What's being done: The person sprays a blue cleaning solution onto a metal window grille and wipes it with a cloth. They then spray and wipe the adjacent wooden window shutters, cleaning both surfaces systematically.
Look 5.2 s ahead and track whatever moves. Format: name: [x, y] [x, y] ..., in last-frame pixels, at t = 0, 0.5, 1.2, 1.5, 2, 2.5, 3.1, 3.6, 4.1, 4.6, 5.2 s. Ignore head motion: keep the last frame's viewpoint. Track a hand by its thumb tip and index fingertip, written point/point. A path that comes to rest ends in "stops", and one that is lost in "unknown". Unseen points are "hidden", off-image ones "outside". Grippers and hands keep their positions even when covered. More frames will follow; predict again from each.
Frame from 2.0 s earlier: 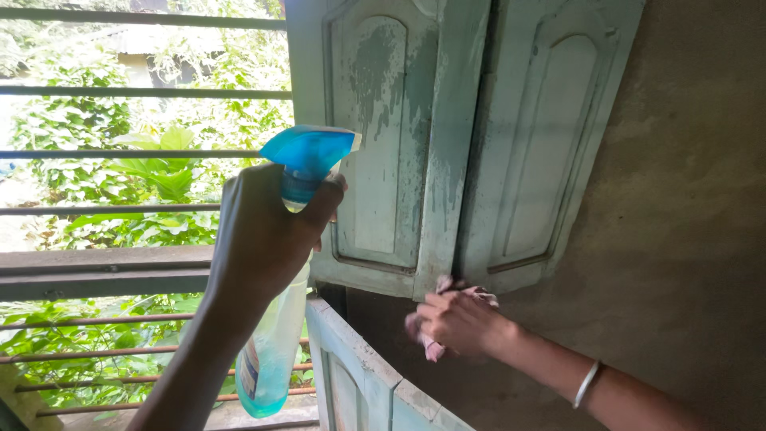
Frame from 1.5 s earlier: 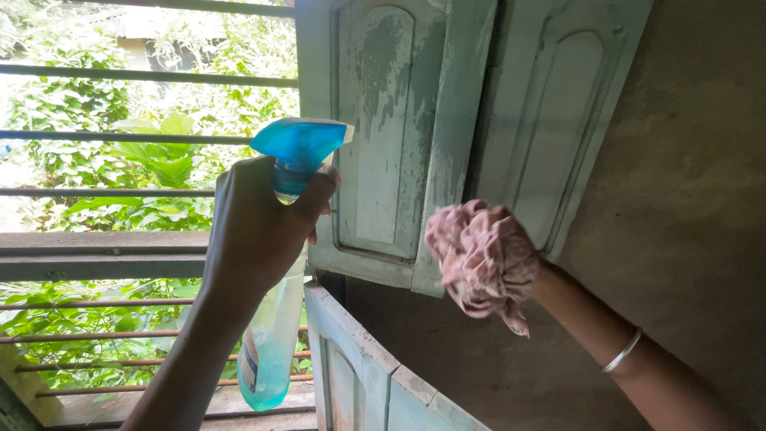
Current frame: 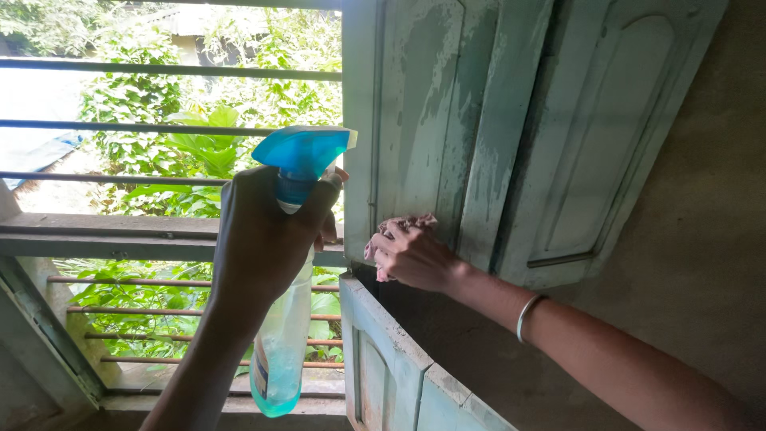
spray bottle with blue trigger head: [291, 269] [298, 266] [322, 270] [324, 271] [365, 273] [431, 249] [442, 248] [375, 278] [334, 419] outside [305, 358]
pink cloth: [397, 243] [494, 26] [456, 185] [427, 271] [548, 251] [561, 191] [519, 186] [477, 237] [458, 374] outside [459, 383]
left hand: [336, 178]/[344, 194] [349, 169]/[337, 225] [373, 177]/[360, 230] [378, 179]/[364, 228] [420, 186]/[406, 228] [456, 190]/[472, 164] [469, 182]/[451, 173] [383, 215]/[388, 203] [343, 359]/[332, 332] [334, 387]/[333, 375] [318, 310]/[310, 288]
right hand: [373, 271]/[378, 252] [471, 5]/[471, 17] [449, 198]/[446, 171] [433, 284]/[436, 272] [564, 241]/[539, 241] [542, 214]/[565, 176] [504, 222]/[538, 155] [476, 251]/[492, 211] [466, 370]/[462, 326] outside [471, 388]/[456, 353]

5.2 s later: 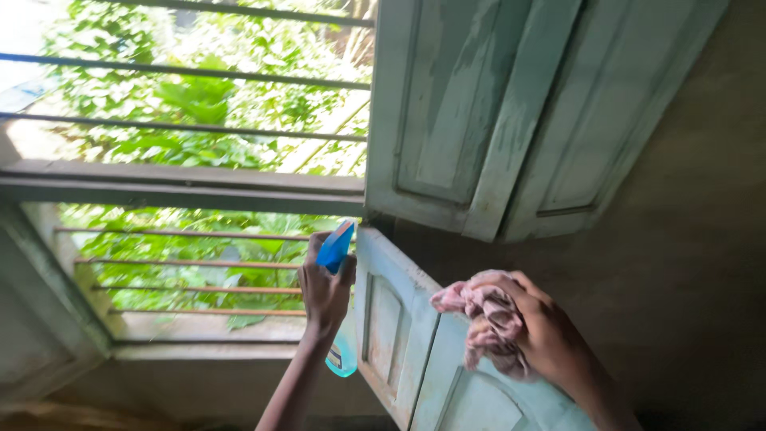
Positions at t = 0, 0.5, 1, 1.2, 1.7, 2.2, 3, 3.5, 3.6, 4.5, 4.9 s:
spray bottle with blue trigger head: [339, 299] [391, 253] [416, 289] [410, 329] outside outside [320, 389] [342, 389] [345, 387] [391, 403] [384, 408]
pink cloth: [486, 317] [489, 252] [566, 272] [577, 311] [495, 396] [461, 377] [469, 338] [419, 285] [413, 288] outside [482, 358]
left hand: [351, 256]/[341, 236] [414, 196]/[409, 193] [441, 226]/[440, 218] [422, 264]/[419, 255] [365, 384]/[346, 354] [335, 399]/[325, 379] [328, 331]/[331, 318] [352, 332]/[358, 333] [356, 333]/[359, 335] [401, 355]/[407, 353] [391, 364]/[395, 364]
right hand: [498, 321]/[483, 292] [495, 238]/[498, 220] [602, 273]/[579, 251] [617, 307]/[591, 288] [494, 418]/[488, 355] [467, 365]/[457, 326] [482, 336]/[470, 308] [418, 272]/[416, 247] [407, 265]/[401, 251] outside/[623, 427] [481, 354]/[481, 324]

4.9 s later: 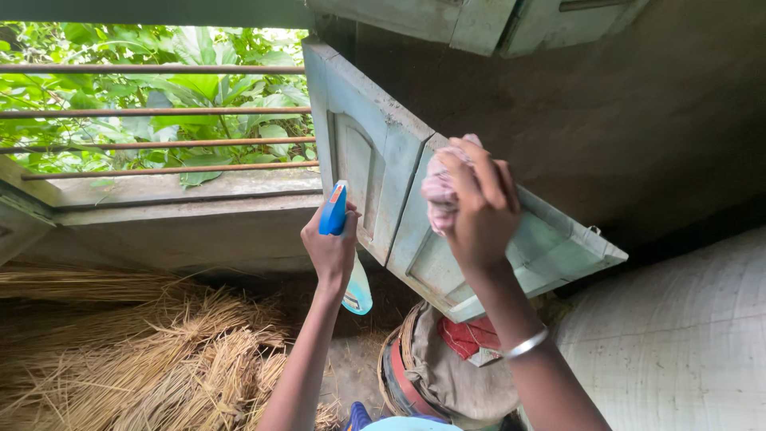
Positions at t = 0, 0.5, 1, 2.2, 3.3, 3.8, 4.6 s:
spray bottle with blue trigger head: [347, 251] [361, 256] [361, 274] [372, 285] [339, 260] [335, 260] [348, 260]
pink cloth: [445, 186] [410, 252] [428, 282] [461, 306] [413, 106] [402, 124] [533, 229]
left hand: [350, 211]/[354, 211] [364, 216]/[365, 212] [365, 236]/[366, 232] [373, 243]/[374, 242] [340, 219]/[344, 217] [338, 220]/[340, 219] [352, 222]/[355, 219]
right hand: [444, 181]/[444, 150] [422, 242]/[402, 218] [461, 298]/[453, 284] [473, 300]/[449, 288] [409, 106]/[428, 74] [402, 113]/[407, 102] [523, 200]/[542, 200]

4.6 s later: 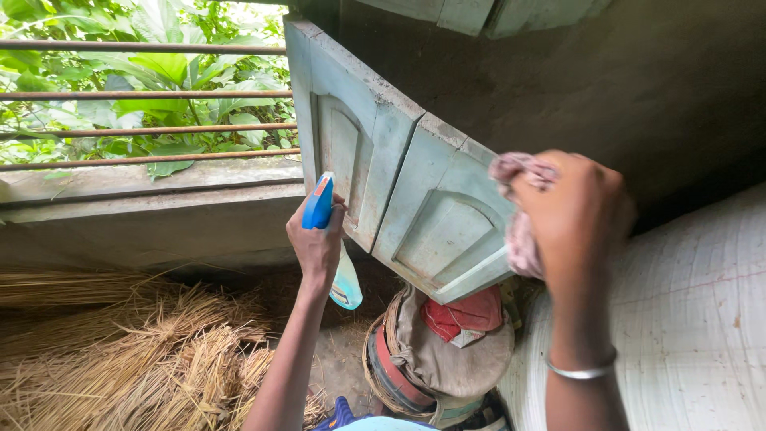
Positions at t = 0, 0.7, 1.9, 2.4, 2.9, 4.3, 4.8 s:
spray bottle with blue trigger head: [334, 243] [341, 246] [314, 253] [313, 270] [304, 278] [295, 265] [314, 252]
pink cloth: [522, 204] [515, 205] [397, 245] [385, 248] [427, 247] [379, 239] [386, 229]
left hand: [338, 204]/[341, 202] [347, 206]/[349, 201] [314, 213]/[316, 211] [313, 229]/[317, 226] [303, 237]/[306, 234] [301, 231]/[298, 228] [323, 218]/[315, 218]
right hand: [513, 176]/[531, 175] [518, 180]/[517, 176] [420, 227]/[401, 223] [411, 231]/[385, 230] [420, 259]/[412, 251] [398, 228]/[382, 220] [382, 234]/[395, 215]

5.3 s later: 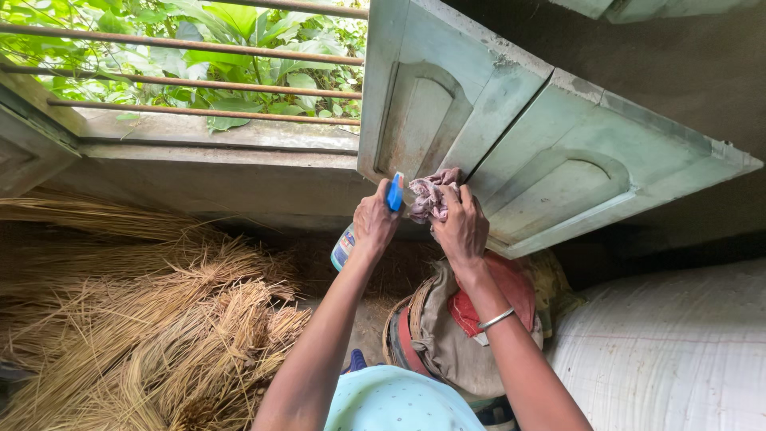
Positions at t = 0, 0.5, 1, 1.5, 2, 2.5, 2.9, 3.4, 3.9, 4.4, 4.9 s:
spray bottle with blue trigger head: [366, 223] [360, 221] [346, 218] [340, 218] [335, 221] [323, 221] [321, 226] [313, 230] [343, 222] [345, 227] [365, 227]
pink cloth: [433, 196] [430, 192] [413, 108] [385, 124] [370, 117] [364, 86] [367, 117] [380, 230] [424, 71] [396, 217] [435, 211]
left hand: [403, 202]/[390, 185] [390, 200]/[379, 184] [367, 191]/[359, 181] [361, 189]/[354, 182] [352, 190]/[344, 185] [341, 190]/[332, 186] [341, 194]/[330, 190] [331, 199]/[322, 194] [359, 191]/[352, 188] [359, 197]/[352, 192] [383, 200]/[375, 195]
right hand: [431, 212]/[442, 187] [443, 195]/[439, 174] [417, 118]/[418, 102] [396, 139]/[391, 115] [384, 136]/[371, 129] [375, 93]/[365, 76] [385, 133]/[376, 130] [386, 222]/[386, 216] [434, 96]/[435, 82] [413, 208]/[402, 200] [457, 202]/[445, 199]

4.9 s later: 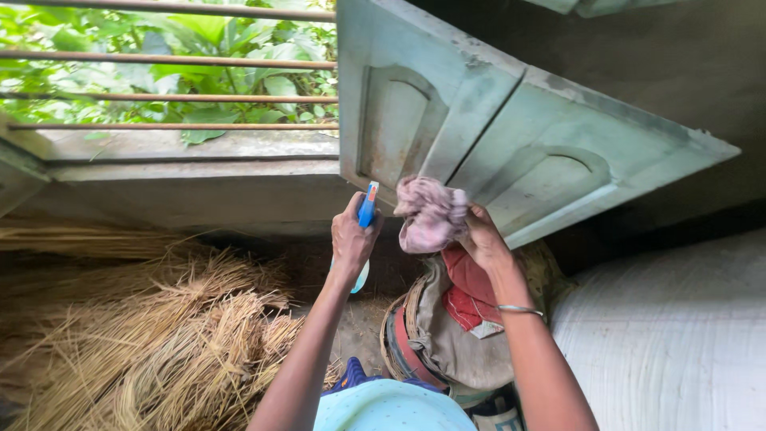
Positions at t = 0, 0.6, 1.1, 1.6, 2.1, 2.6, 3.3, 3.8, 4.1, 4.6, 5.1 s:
spray bottle with blue trigger head: [360, 237] [394, 236] [406, 226] [391, 222] [405, 215] [411, 211] [400, 217] [402, 217] [399, 214] stops
pink cloth: [431, 214] [508, 210] [551, 99] [471, 174] [501, 123] [680, 153] [481, 266] [512, 198] [598, 135] [582, 112] [559, 114]
left hand: [377, 208]/[368, 203] [412, 211]/[405, 203] [423, 201]/[415, 192] [405, 194]/[400, 189] [421, 186]/[411, 185] [428, 185]/[419, 178] [416, 190]/[407, 187] [418, 190]/[407, 183] [414, 187]/[404, 183] stops
right hand: [453, 204]/[441, 201] [534, 214]/[529, 204] [530, 135]/[558, 101] [478, 185]/[478, 174] [504, 133]/[514, 120] [681, 171]/[703, 158] [490, 265]/[491, 260] [532, 190]/[526, 182] [582, 150]/[619, 131] [567, 119]/[623, 97] [568, 120]/[606, 92]

